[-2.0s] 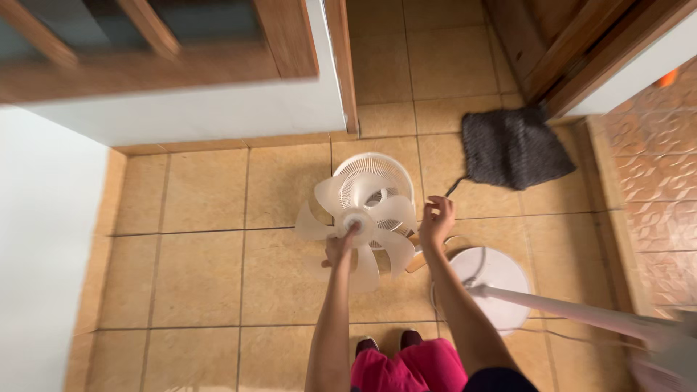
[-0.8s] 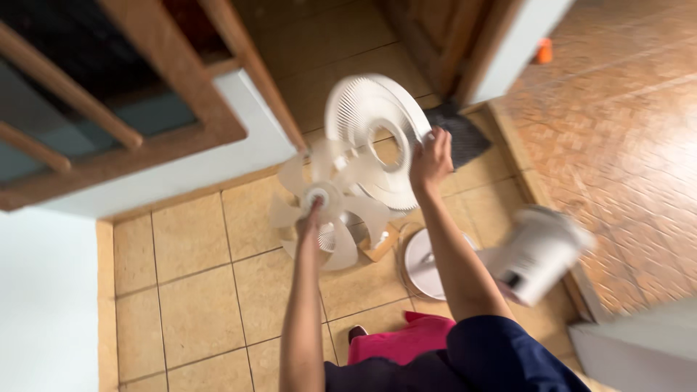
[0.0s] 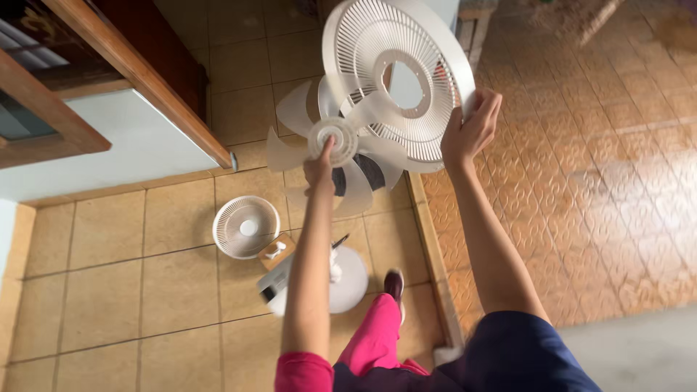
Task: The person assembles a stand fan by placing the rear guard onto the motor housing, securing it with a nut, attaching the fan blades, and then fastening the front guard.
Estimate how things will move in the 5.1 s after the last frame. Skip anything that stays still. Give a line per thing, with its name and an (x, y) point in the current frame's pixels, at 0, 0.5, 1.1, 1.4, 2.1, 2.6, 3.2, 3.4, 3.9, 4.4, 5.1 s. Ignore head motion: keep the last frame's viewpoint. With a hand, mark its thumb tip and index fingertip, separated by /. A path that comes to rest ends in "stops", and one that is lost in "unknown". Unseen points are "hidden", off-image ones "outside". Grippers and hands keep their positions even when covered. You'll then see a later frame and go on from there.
translucent fan blade: (332, 139) (348, 144) (323, 198) (321, 202) hidden hidden (341, 206) stops
white rear fan guard with centre hole: (402, 84) (381, 44) (331, 132) (331, 130) (328, 111) (338, 224) (318, 263) (313, 264) (315, 263) (315, 262) (326, 253)
left hand: (333, 136)/(329, 145) (350, 126)/(355, 150) (327, 191)/(333, 202) (326, 202)/(329, 206) (346, 166)/(339, 170) (396, 286)/(386, 288) (378, 318)/(374, 319) (370, 321)/(369, 319) (359, 307)/(357, 312) (359, 309)/(358, 315) (365, 315)/(363, 318)
right hand: (466, 109)/(477, 98) (408, 48)/(414, 31) (351, 124)/(352, 116) (350, 120)/(353, 115) (364, 61)/(358, 59) (340, 161)/(325, 158) (305, 201)/(294, 200) (303, 207)/(294, 205) (307, 215)/(300, 216) (310, 218)/(300, 218) (326, 240)/(315, 236)

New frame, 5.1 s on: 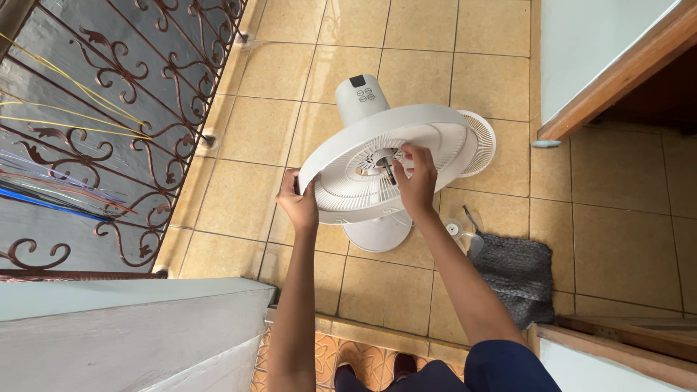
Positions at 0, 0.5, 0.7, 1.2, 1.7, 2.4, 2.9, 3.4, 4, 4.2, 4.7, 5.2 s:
left hand: (310, 178)/(307, 173) (315, 166)/(313, 165) (315, 167)/(313, 167) (315, 163)/(313, 166) (320, 162)/(312, 164) (314, 167)/(309, 167) (312, 166)/(307, 166) (317, 164)/(312, 165) (316, 171)/(312, 171) (315, 171)/(310, 172) (314, 165)/(310, 168) (316, 161)/(311, 162)
right hand: (395, 162)/(402, 150) (385, 168)/(390, 163) (384, 167)/(389, 165) (384, 167)/(390, 167) (384, 168)/(390, 167) (396, 179)/(396, 169) (379, 174)/(388, 163) (382, 170)/(394, 160) (374, 176)/(391, 156) stops

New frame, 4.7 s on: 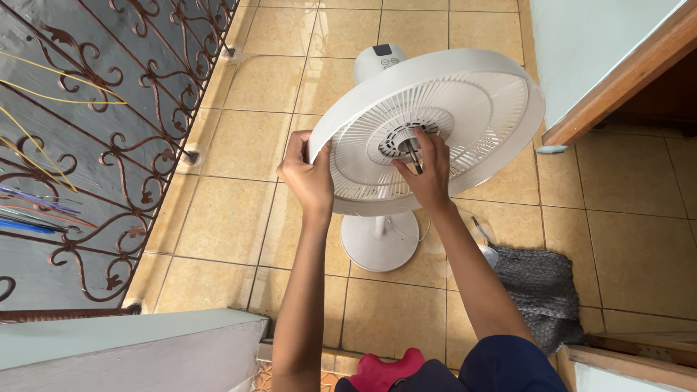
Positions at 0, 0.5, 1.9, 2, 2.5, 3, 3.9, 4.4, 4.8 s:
white rear fan guard with centre hole: (411, 137) (410, 140) (409, 137) (409, 137) (409, 136) (405, 139) (399, 154) (394, 135) (397, 139)
left hand: (325, 137)/(319, 140) (327, 130)/(320, 132) (330, 130)/(322, 129) (330, 130)/(322, 129) (328, 126)/(321, 132) (323, 137)/(317, 135) (335, 204)/(307, 178) (313, 184)/(296, 168) (316, 185)/(305, 174)
right hand: (394, 161)/(417, 130) (392, 159)/(415, 131) (391, 157)/(415, 130) (392, 157)/(416, 130) (393, 160)/(417, 134) (418, 151)/(427, 137) (463, 166)/(472, 162) (463, 154)/(468, 151) (468, 152)/(478, 147)

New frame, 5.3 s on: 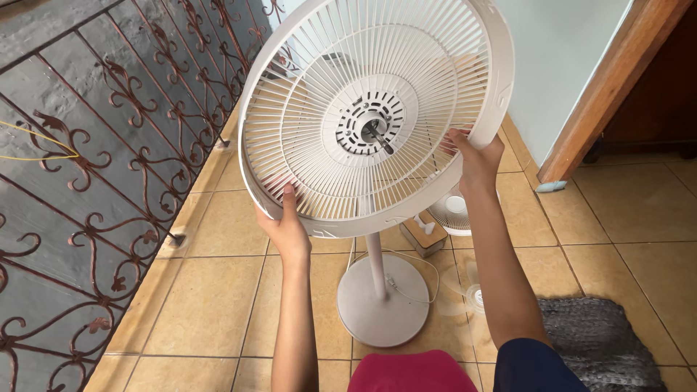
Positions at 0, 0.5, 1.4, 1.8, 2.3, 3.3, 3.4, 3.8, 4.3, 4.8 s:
translucent fan blade: (477, 297) (477, 297) (477, 297) (477, 297) (477, 297) (477, 297) (477, 297) (477, 297) (477, 297) (496, 296)
white rear fan guard with centre hole: (370, 121) (369, 123) (366, 123) (366, 123) (368, 123) (368, 126) (370, 125) (347, 119) stops
left hand: (288, 187)/(272, 176) (288, 187)/(270, 174) (288, 190)/(274, 179) (288, 188)/(273, 177) (362, 181)/(345, 133) (376, 149)/(354, 103) (381, 155)/(355, 111) (474, 280)/(475, 257) (477, 318)/(473, 304) (466, 316)/(459, 311)
right hand: (452, 132)/(461, 125) (450, 133)/(458, 132) (449, 129)/(459, 126) (448, 128)/(457, 125) (447, 128)/(456, 125) (444, 146)/(473, 124) (447, 156)/(477, 129) (498, 242)/(499, 233) (480, 323)/(488, 301) (478, 312)/(488, 299)

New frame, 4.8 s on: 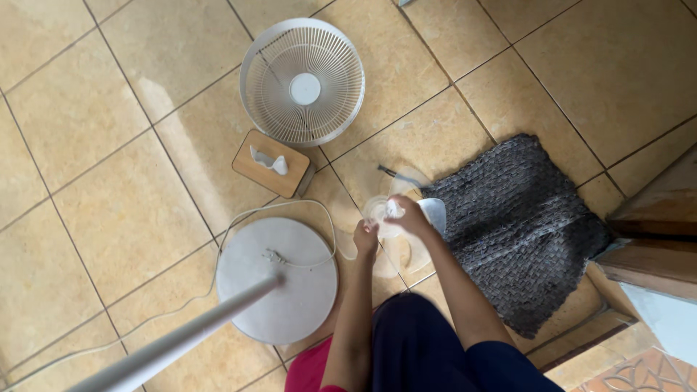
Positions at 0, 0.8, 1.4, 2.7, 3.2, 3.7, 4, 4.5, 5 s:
translucent fan blade: (396, 209) (367, 266) stops
round plastic guard nut: (377, 215) (305, 292) hidden hidden hidden hidden hidden hidden hidden
left hand: (378, 226)/(369, 221) (298, 298)/(297, 288) unknown
right hand: (386, 224)/(391, 200) (327, 319)/(300, 300) unknown

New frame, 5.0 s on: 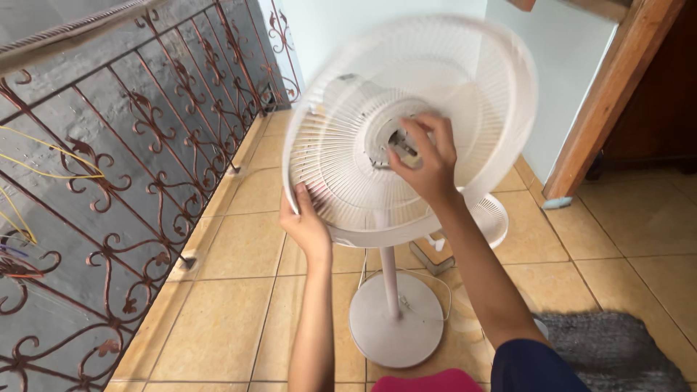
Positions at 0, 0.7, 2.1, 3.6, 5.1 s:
white rear fan guard with centre hole: (399, 133) (385, 123) (391, 121) (387, 123) (384, 131)
round plastic guard nut: (397, 138) (402, 137) (398, 145) (387, 138) (486, 153)
left hand: (303, 181)/(311, 189) (301, 199)/(310, 197) (277, 134)/(284, 144) (275, 112)/(278, 126) (274, 116)/(273, 128)
right hand: (394, 147)/(403, 121) (395, 155)/(406, 123) (390, 163)/(402, 132) (379, 152)/(393, 124) (478, 158)/(502, 140)

